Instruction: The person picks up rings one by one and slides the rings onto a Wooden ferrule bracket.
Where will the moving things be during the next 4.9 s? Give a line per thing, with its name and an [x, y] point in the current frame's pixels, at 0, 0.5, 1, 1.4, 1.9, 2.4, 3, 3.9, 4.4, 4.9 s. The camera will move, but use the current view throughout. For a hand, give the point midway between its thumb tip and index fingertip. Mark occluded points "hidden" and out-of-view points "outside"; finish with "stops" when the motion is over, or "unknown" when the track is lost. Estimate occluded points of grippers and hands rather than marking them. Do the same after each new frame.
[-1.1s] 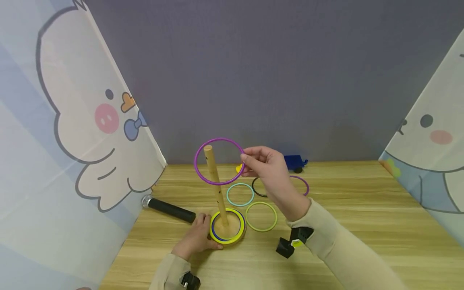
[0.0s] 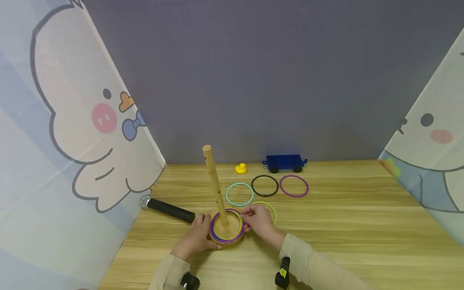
yellow-green plastic ring: [261, 216] [261, 216] [260, 216] [263, 217] [265, 218] [267, 217] [255, 213] [219, 162] [221, 190] [225, 220]
right hand: [239, 220] [258, 215] [274, 215] [278, 216] [281, 219] [282, 217] [271, 210] [240, 160] [237, 187] [239, 217]

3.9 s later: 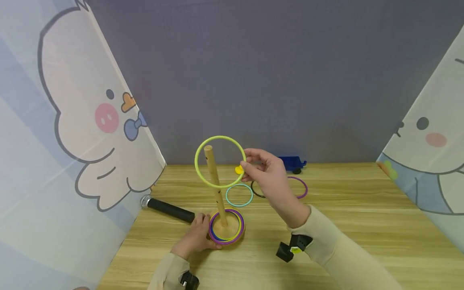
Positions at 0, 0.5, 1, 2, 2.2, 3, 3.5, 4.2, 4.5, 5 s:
yellow-green plastic ring: [220, 162] [222, 190] [225, 220] stops
purple plastic ring: [293, 188] [293, 188] [293, 188] [293, 188] [293, 186] [290, 214] [279, 219] [254, 220] [244, 215] [234, 198]
right hand: [241, 160] [237, 187] [238, 217] [285, 202] [294, 201] [308, 219] [294, 222] [269, 215] [259, 209] [250, 190]

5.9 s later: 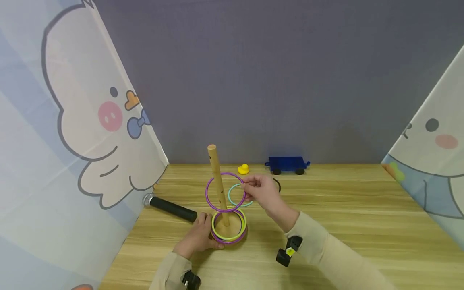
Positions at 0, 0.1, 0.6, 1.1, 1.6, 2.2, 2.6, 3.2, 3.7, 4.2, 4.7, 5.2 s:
purple plastic ring: [225, 192] [227, 202] [229, 220] stops
black plastic ring: [268, 187] [268, 187] [268, 187] [268, 187] [267, 188] [276, 204] [281, 223] [275, 226] [258, 221] [242, 205] [228, 172] [226, 168]
right hand: [241, 188] [241, 197] [241, 215] [258, 205] [273, 203] [291, 215] [298, 221] [290, 225] [274, 216] [260, 200] [250, 168] [245, 168]

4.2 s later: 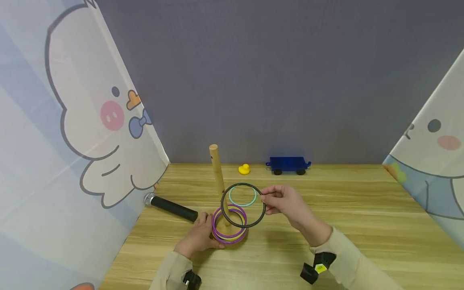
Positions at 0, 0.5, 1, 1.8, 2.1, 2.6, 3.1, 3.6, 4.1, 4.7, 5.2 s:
black plastic ring: [243, 205] [229, 172] [227, 168] [230, 219] stops
mint green plastic ring: [243, 194] [243, 194] [243, 194] [243, 194] [243, 194] [243, 194] [258, 206] [272, 232] [273, 236] [267, 227] [259, 220]
right hand: [261, 200] [251, 169] [247, 168] [243, 215] [247, 210] [250, 209] [270, 220] [288, 229] [288, 234] [284, 225] [276, 215]

